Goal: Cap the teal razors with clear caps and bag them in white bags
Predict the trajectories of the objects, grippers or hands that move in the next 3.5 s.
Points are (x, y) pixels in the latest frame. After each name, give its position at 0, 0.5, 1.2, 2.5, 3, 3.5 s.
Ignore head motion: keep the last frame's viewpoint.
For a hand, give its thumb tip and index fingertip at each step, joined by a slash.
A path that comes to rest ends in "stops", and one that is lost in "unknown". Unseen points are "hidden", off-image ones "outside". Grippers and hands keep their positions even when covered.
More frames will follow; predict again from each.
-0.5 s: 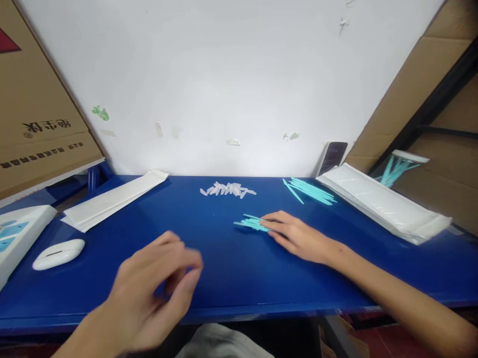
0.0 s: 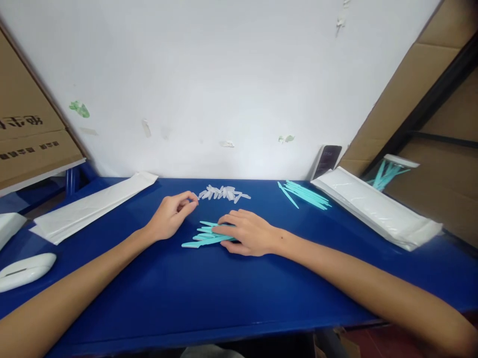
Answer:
bunch of teal razors: (209, 236) (218, 236) (217, 238) (219, 242) (216, 241) (214, 245)
left hand: (196, 201)/(196, 207) (210, 239)/(219, 223) (209, 236)/(221, 218) (208, 232)/(214, 214) (206, 224)/(215, 212) (205, 224)/(214, 213)
right hand: (222, 243)/(214, 232) (230, 243)/(215, 234) (230, 238)/(218, 232) (230, 238)/(219, 235) (232, 242)/(215, 236) (229, 241)/(218, 241)

